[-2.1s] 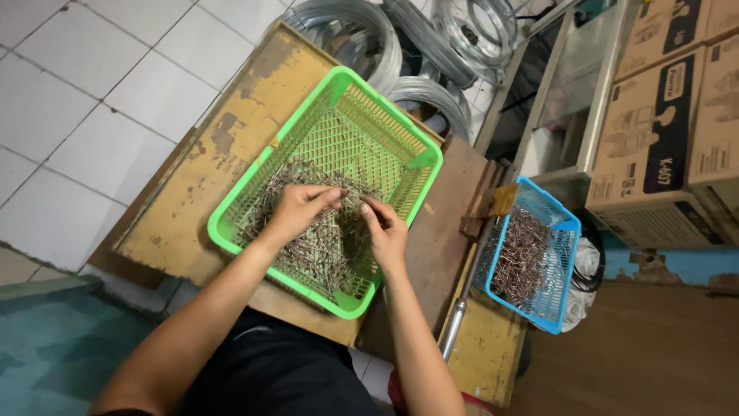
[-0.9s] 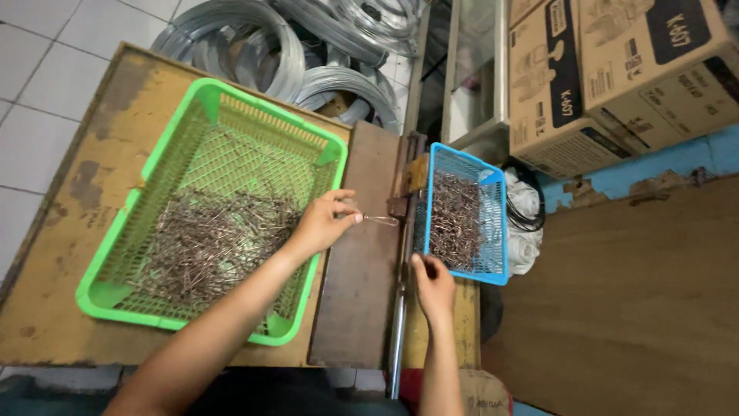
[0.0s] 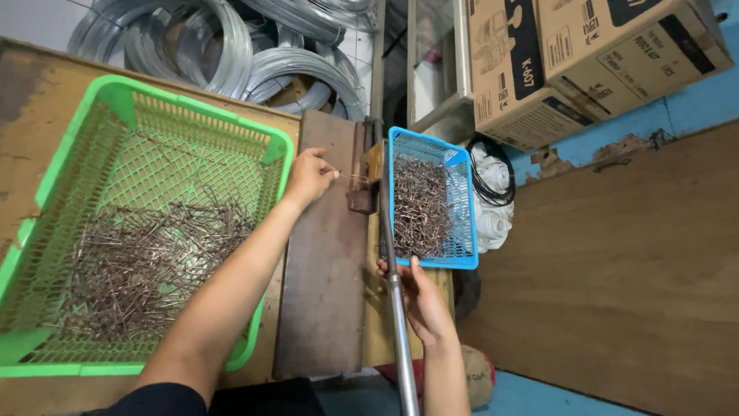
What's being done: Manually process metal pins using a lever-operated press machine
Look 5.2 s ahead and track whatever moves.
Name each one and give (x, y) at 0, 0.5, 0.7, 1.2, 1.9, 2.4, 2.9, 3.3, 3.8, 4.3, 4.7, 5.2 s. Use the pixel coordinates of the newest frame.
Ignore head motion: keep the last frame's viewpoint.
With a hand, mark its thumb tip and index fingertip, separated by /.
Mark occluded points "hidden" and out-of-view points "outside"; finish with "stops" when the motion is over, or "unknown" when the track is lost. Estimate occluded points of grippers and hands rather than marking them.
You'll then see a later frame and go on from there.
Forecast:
steel press lever: (393, 277) (399, 278) (397, 279) (396, 280) (394, 278) (392, 279) (389, 281) (386, 285) (381, 290) (369, 290) (371, 288) (367, 284)
left hand: (335, 175)/(335, 171) (333, 176)/(333, 170) (334, 175)/(333, 171) (336, 178)/(335, 174) (333, 180)/(332, 177) (332, 184)/(332, 178) (341, 184)/(340, 180) (349, 177)/(351, 173) (360, 183)/(361, 180) (361, 182)/(361, 178) (358, 179)/(361, 177) (364, 174)/(358, 144)
right hand: (418, 257)/(385, 264) (423, 259)/(392, 265) (422, 260)/(391, 265) (417, 262)/(384, 265) (416, 262)/(384, 265) (415, 262)/(383, 265) (410, 263)/(379, 265) (406, 265)/(377, 269) (398, 264)/(374, 271) (375, 272)/(362, 273) (377, 267)/(363, 300) (355, 280)/(357, 294)

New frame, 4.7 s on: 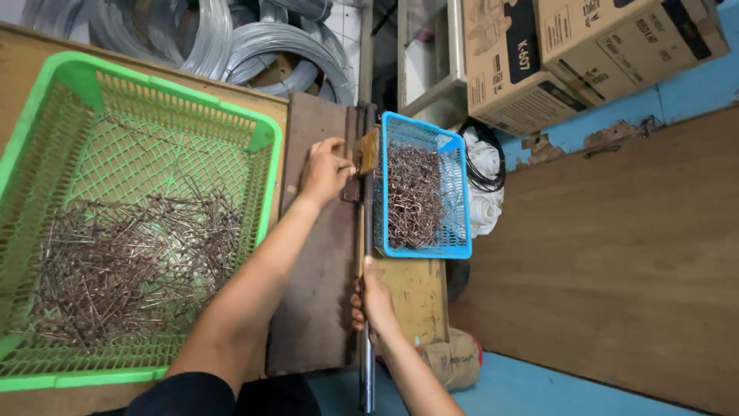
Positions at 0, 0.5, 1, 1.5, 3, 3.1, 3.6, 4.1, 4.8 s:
small bunch of metal pins: (359, 170) (360, 164) (360, 167) (360, 176) (436, 219) hidden hidden hidden hidden
left hand: (351, 170)/(354, 167) (357, 164)/(350, 133) (356, 169)/(358, 166) (354, 179)/(354, 173) (432, 220)/(435, 215) (433, 219)/(436, 209) (292, 258)/(291, 259) (152, 295)/(148, 281) (145, 295)/(145, 279)
right hand: (374, 261)/(360, 294) (351, 273)/(352, 286) (343, 274)/(349, 292) (410, 252)/(376, 268) (447, 226)/(453, 229) (450, 222)/(458, 227) (368, 230)/(371, 228) (174, 306)/(174, 287) (180, 250)/(185, 245)

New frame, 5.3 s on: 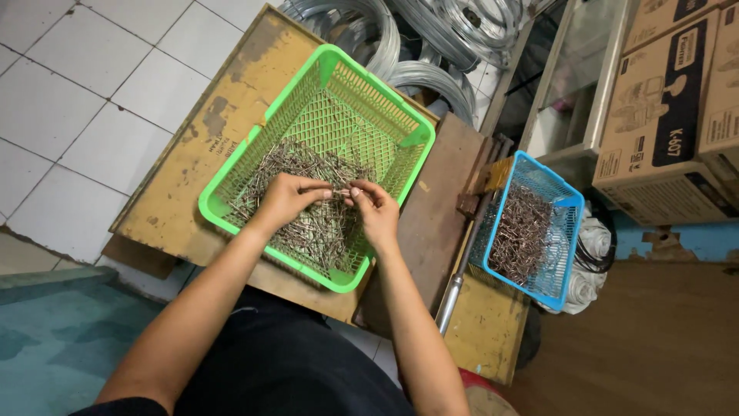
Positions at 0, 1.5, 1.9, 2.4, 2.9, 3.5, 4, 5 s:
steel press lever: (457, 280) (457, 285) (475, 282) (480, 280) (463, 280) (464, 277) (448, 285) (465, 283)
small bunch of metal pins: (341, 192) (477, 197) (479, 182) (479, 187) (491, 191) stops
left hand: (328, 198)/(328, 187) (461, 190)/(463, 187) (464, 175)/(465, 172) (466, 183)/(466, 180) (480, 187)/(483, 184) (484, 185)/(486, 182) stops
right hand: (354, 191)/(356, 181) (476, 272)/(461, 277) (500, 273)/(477, 270) (506, 272)/(482, 265) (480, 271)/(469, 266) (468, 261)/(455, 278) (439, 277)/(436, 292) (501, 270)/(466, 271)

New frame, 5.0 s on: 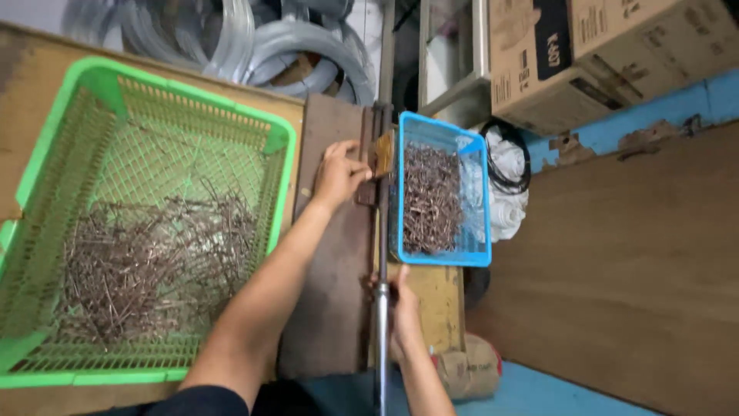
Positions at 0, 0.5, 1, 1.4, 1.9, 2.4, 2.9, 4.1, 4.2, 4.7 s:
steel press lever: (382, 288) (402, 275) (382, 282) stops
small bunch of metal pins: (376, 174) (366, 183) (364, 201) (375, 229) (453, 235) hidden hidden hidden hidden hidden
small bunch of metal pins: hidden hidden hidden hidden hidden hidden hidden (183, 275) (195, 274) (314, 233)
left hand: (367, 175)/(370, 169) (360, 184)/(361, 178) (351, 205)/(348, 201) (366, 230)/(363, 225) (449, 236)/(453, 232) (365, 241)/(363, 259) (167, 316)/(160, 300) (159, 294)/(162, 279) (174, 295)/(176, 281) (296, 237)/(299, 229)
right hand: (407, 269)/(373, 283) (441, 251)/(392, 265) (400, 262)/(376, 273) (405, 270)/(411, 267) (466, 245)/(467, 249) (435, 234)/(436, 234) (188, 314)/(186, 298) (208, 271)/(200, 264) (220, 268)/(212, 259) (379, 262)/(386, 255)

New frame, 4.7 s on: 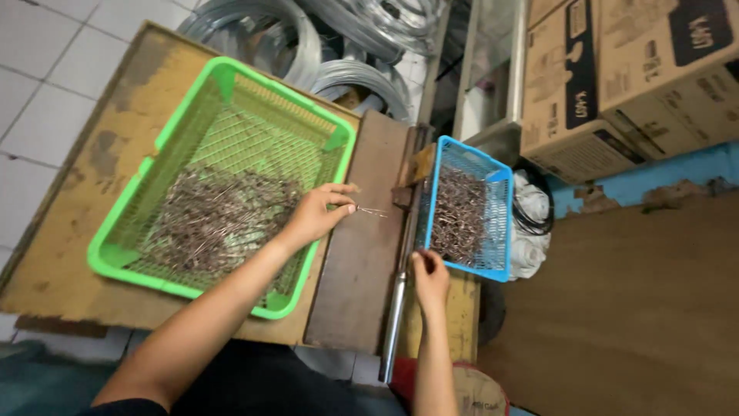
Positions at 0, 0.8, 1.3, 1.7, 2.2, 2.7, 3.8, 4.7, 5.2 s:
steel press lever: (401, 276) (432, 267) (430, 268) (426, 270) (419, 270) (411, 273) (403, 279) (422, 273) (440, 268)
small bunch of metal pins: (369, 210) (405, 175) (411, 174) (411, 173) (419, 178) (423, 178) (425, 178) (423, 183) (424, 187)
left hand: (354, 210)/(357, 204) (390, 173)/(390, 171) (394, 173)/(394, 171) (394, 169)/(394, 170) (411, 177)/(414, 174) (415, 177)/(417, 174) (420, 178)/(420, 176) (419, 184)/(419, 180) (418, 186)/(419, 181)
right hand: (415, 255)/(421, 252) (448, 262)/(429, 261) (443, 262)/(425, 261) (439, 261)/(422, 262) (433, 261)/(416, 262) (422, 264)/(412, 267) (396, 268)/(396, 281) (449, 256)/(423, 269) (464, 244)/(435, 255)

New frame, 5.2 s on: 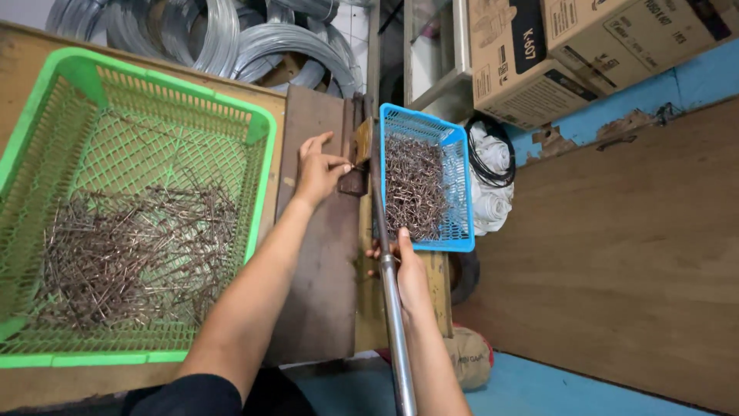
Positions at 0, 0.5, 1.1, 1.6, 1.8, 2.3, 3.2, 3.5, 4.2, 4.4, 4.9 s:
steel press lever: (387, 261) (370, 265) (361, 280) (361, 280) (361, 280) (361, 280) (361, 280) (361, 280) (361, 280) (356, 275) (375, 265)
small bunch of metal pins: (357, 169) (349, 178) (421, 236) hidden hidden hidden hidden hidden hidden hidden hidden
small bunch of metal pins: hidden hidden hidden hidden hidden hidden (158, 258) (162, 261) (204, 235) (290, 207) (336, 163)
left hand: (349, 169)/(349, 163) (338, 186)/(334, 181) (412, 236)/(413, 231) (455, 220)/(456, 214) (460, 221)/(459, 220) (256, 230)/(265, 223) (141, 264)/(135, 241) (150, 268)/(149, 256) (189, 247)/(186, 238) (266, 215)/(266, 206) (319, 166)/(319, 163)
right hand: (407, 230)/(378, 249) (384, 244)/(362, 263) (432, 243)/(436, 239) (470, 223)/(472, 227) (473, 224)/(475, 227) (321, 219)/(321, 211) (179, 258)/(177, 252) (173, 265)/(168, 259) (352, 260)/(362, 247) (357, 275)/(360, 268) (388, 254)/(369, 264)

